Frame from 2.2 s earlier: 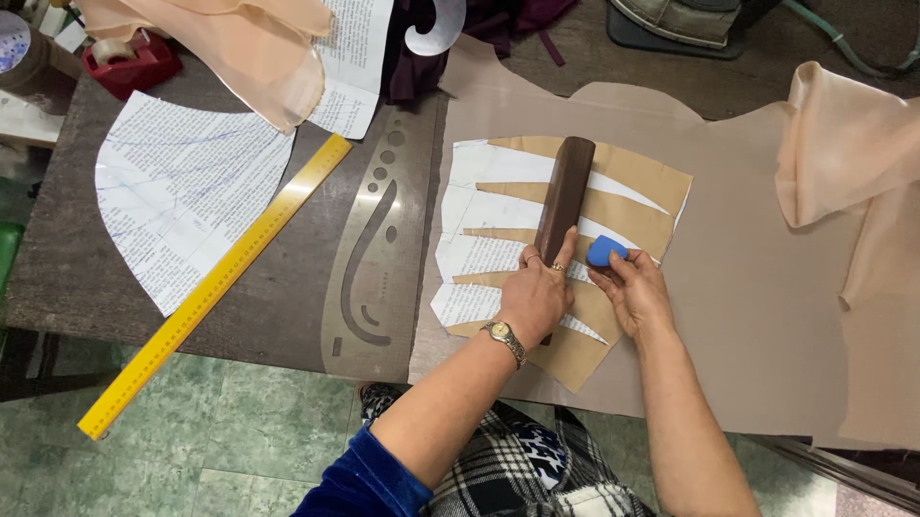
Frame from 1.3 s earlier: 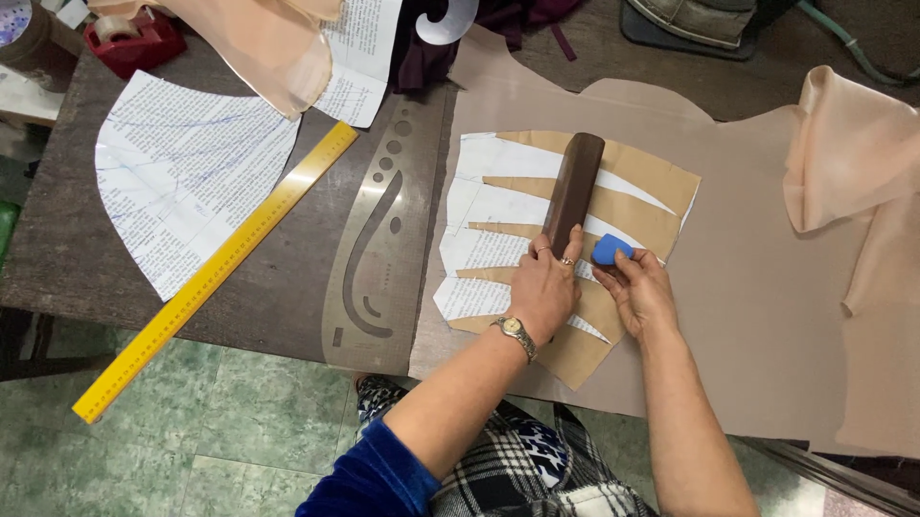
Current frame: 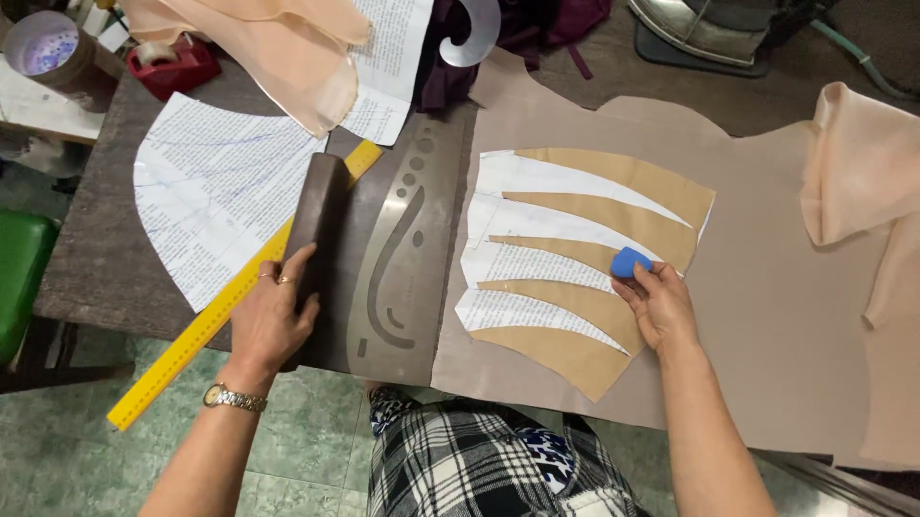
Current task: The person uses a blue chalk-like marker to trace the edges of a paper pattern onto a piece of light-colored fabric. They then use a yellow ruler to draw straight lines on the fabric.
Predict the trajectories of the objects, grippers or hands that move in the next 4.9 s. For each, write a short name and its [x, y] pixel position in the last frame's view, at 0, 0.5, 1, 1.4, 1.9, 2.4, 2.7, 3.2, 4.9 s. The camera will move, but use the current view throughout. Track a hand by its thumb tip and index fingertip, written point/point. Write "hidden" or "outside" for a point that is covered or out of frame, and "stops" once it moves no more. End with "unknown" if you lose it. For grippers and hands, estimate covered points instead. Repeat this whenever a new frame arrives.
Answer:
brown and white slashed paper pattern: [582, 260] [582, 260] [585, 259] [572, 255] [570, 254] [573, 259] [574, 259] [569, 256] [201, 167]
blue tailor's chalk: [630, 263] [629, 263] [629, 262] [627, 262] [628, 263] [627, 263] [627, 264] [628, 263] [706, 322]
left hand: [317, 302]/[311, 246] [323, 292]/[297, 239] [458, 257]/[455, 249] [465, 250]/[459, 246] [479, 239]/[475, 242] [463, 231]/[456, 241] [461, 234]/[457, 245] [476, 223]/[468, 234] [139, 253]/[130, 265]
right hand: [637, 264]/[644, 265] [637, 263]/[643, 264] [635, 263]/[642, 263] [633, 263]/[638, 264] [634, 262]/[638, 262] [632, 264]/[638, 265] [633, 263]/[637, 264] [633, 263]/[638, 263] [713, 330]/[717, 331]

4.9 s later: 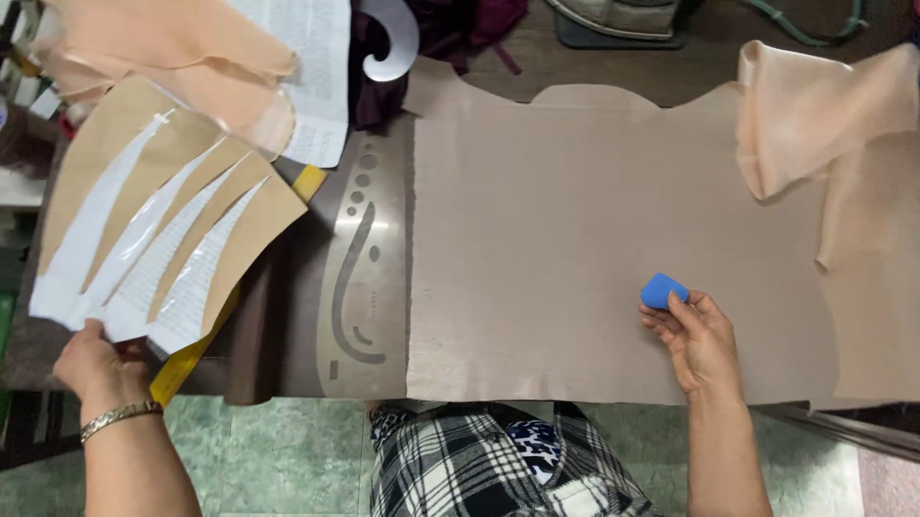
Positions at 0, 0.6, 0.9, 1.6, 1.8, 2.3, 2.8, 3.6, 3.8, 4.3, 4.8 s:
dark wooden block weight: [256, 316] [256, 316] [256, 316] [263, 282] [269, 277] [284, 293] [289, 306] [289, 306] [289, 306] [289, 306] [277, 296]
brown and white slashed paper pattern: [155, 218] [139, 232] [122, 264] stops
blue tailor's chalk: [664, 292] [640, 290] [630, 286] [554, 268] [547, 269] [519, 271] [510, 269] [486, 269] [481, 271] [499, 274] [553, 294]
yellow straight ruler: [216, 319] [216, 319] [216, 319] [216, 319] [216, 319] [216, 319] [216, 319] [229, 340] [200, 362] [328, 236] [303, 225]
left hand: [102, 313]/[94, 326] [70, 330]/[45, 334] [8, 354]/outside [271, 333]/[230, 308] [282, 321]/[231, 291] [290, 346]/[243, 314] [176, 406]/[142, 384] [189, 445]/[158, 426] [162, 464]/[132, 454] [286, 335]/[243, 323] [276, 327]/[235, 316]
right hand: [671, 298]/[676, 298] [647, 295]/[654, 294] [637, 292]/[643, 289] [562, 270]/[568, 264] [553, 269]/[559, 265] [525, 272]/[530, 268] [516, 271]/[522, 267] [489, 269]/[496, 266] [484, 271]/[490, 266] [505, 273]/[510, 269] [559, 293]/[566, 289]

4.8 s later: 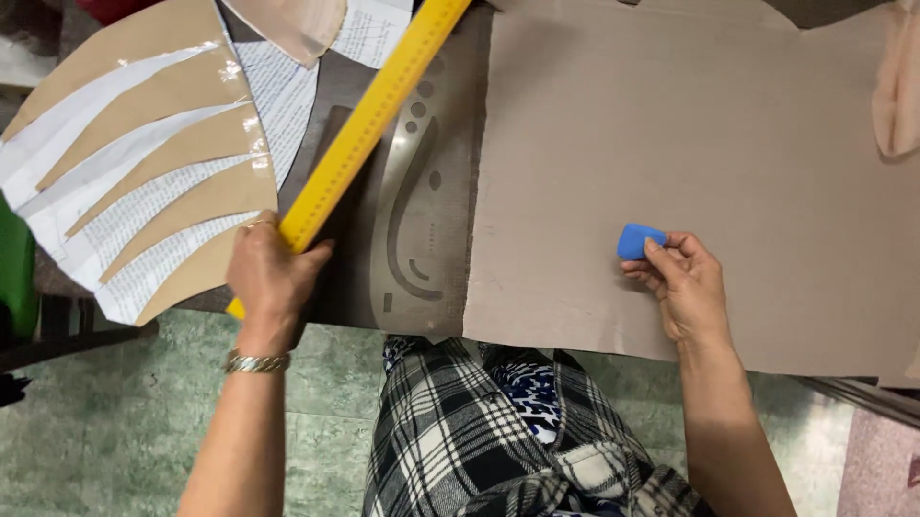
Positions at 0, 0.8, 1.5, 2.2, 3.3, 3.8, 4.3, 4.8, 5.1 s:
dark wooden block weight: [325, 215] [219, 219] [201, 221] stops
blue tailor's chalk: [641, 243] [574, 299] [504, 312] [603, 297] [538, 292] [518, 289] [521, 284] [485, 332] [537, 372]
yellow straight ruler: [359, 136] [288, 147] [315, 341] [335, 364] [363, 354] [363, 351] [365, 345] [439, 199] [540, 375]
left hand: [332, 253]/[287, 237] [207, 254]/[166, 222] [293, 376]/[275, 335] [418, 317]/[426, 291] [430, 321]/[434, 289] [429, 320]/[433, 288] [425, 315]/[428, 281] [432, 189]/[423, 172] [451, 278]/[444, 245]
right hand: [650, 242]/[656, 239] [582, 304]/[590, 303] [504, 320]/[511, 312] [611, 305]/[619, 301] [539, 296]/[550, 296] [519, 292]/[527, 291] [522, 289]/[529, 287] [492, 340]/[494, 329] [539, 380]/[541, 373]

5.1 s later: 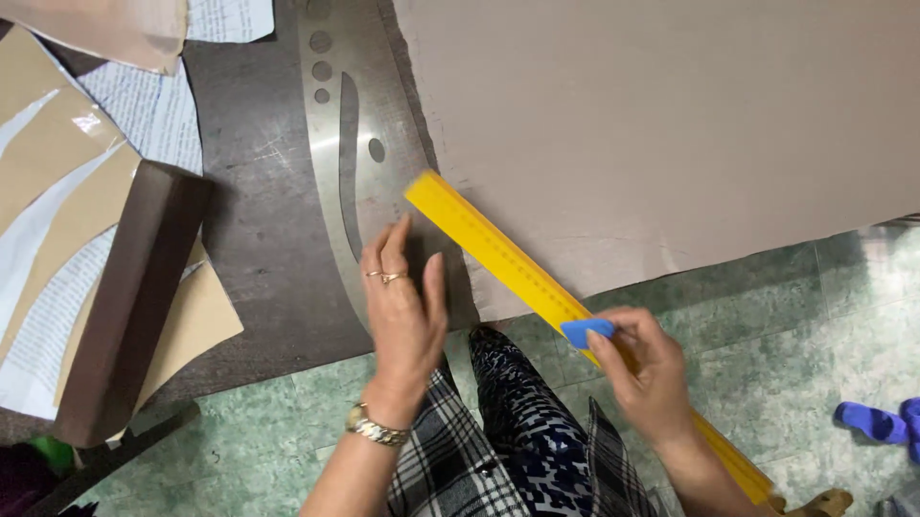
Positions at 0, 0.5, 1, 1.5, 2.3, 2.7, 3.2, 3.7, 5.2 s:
blue tailor's chalk: [586, 332] [594, 355] [590, 348] [584, 335] [586, 330] [587, 330] [493, 220] [458, 206] [493, 224]
yellow straight ruler: [592, 337] [618, 368] [619, 360] [613, 347] [616, 343] [613, 339] [592, 340] [575, 338] [583, 337]
translucent French curve ruler: [368, 161] [365, 163] [330, 178] stops
left hand: [436, 259]/[410, 221] [424, 274]/[385, 223] [460, 276]/[461, 234] [466, 268]/[474, 228] [466, 267]/[474, 228] [464, 264]/[473, 228] [474, 288]/[470, 237] [483, 303]/[476, 248] [486, 307]/[479, 249]
right hand: [592, 342]/[592, 332] [599, 364]/[602, 351] [596, 356]/[598, 344] [591, 341]/[596, 329] [593, 335]/[598, 326] [596, 336]/[600, 326] [503, 227]/[504, 214] [470, 207]/[469, 199] [503, 225]/[501, 222]

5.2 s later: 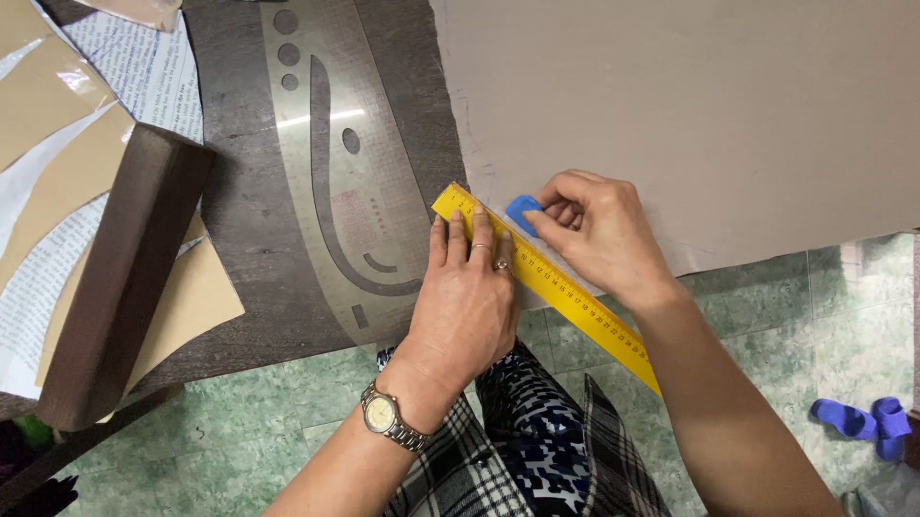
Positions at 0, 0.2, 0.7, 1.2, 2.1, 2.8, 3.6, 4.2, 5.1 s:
blue tailor's chalk: [525, 214] [517, 214] [515, 216] [560, 252] [618, 297] [546, 242] [645, 365] [626, 256] [551, 200]
yellow straight ruler: [611, 336] [611, 335] [610, 334] [618, 339] [630, 348] [626, 346] [641, 353] [206, 336] [329, 364]
left hand: [510, 300]/[504, 238] [515, 305]/[512, 246] [526, 302]/[510, 249] [522, 301]/[512, 248] [517, 317]/[516, 254] [529, 311]/[521, 257] [508, 301]/[511, 264] outside/[95, 225] [411, 294]/[409, 248]
right hand: [535, 216]/[534, 212] [527, 216]/[524, 209] [525, 222]/[527, 219] [573, 261]/[572, 255] [621, 304]/[628, 299] [554, 252]/[557, 246] [652, 372]/[657, 367] [635, 266]/[639, 251] [555, 207]/[567, 192]

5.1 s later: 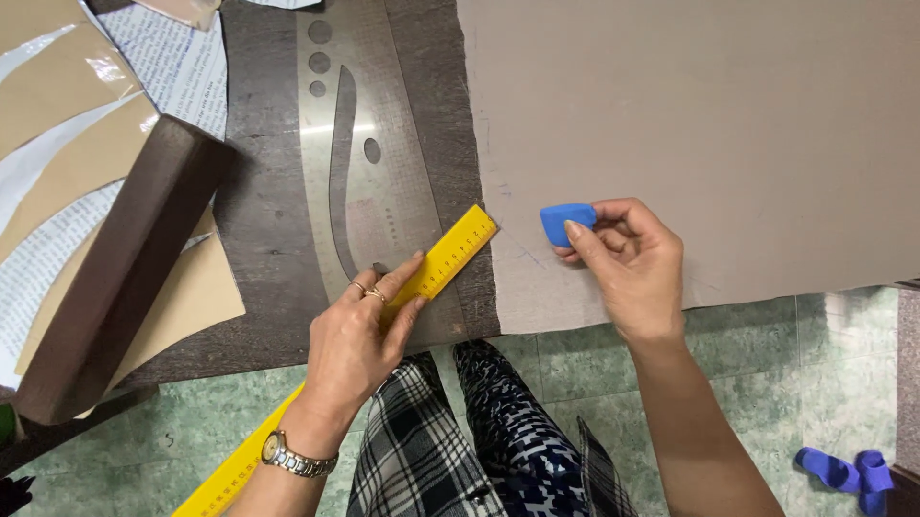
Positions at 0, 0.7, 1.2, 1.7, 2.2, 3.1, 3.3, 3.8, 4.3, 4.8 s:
blue tailor's chalk: [566, 223] [548, 220] [511, 232] [505, 234] [544, 244] [567, 246] [563, 247] [541, 262] [539, 265] [566, 313]
yellow straight ruler: [331, 371] [338, 363] [337, 365] [337, 367] [338, 367] [376, 387] [375, 387] [378, 390] [377, 391] [342, 179]
left hand: [420, 305]/[422, 260] [419, 302]/[421, 258] [422, 301]/[423, 259] [421, 303]/[423, 258] [421, 306]/[422, 261] [452, 328]/[444, 279] [452, 328]/[444, 279] [452, 326]/[445, 280] [454, 323]/[445, 279] [355, 192]/[321, 156]
right hand: [571, 230]/[582, 216] [551, 224]/[561, 211] [511, 237]/[515, 229] [508, 238]/[511, 235] [544, 250]/[548, 244] [569, 249]/[577, 249] [565, 250]/[572, 250] [541, 261]/[547, 269] [538, 265]/[545, 274] [573, 323]/[574, 315]

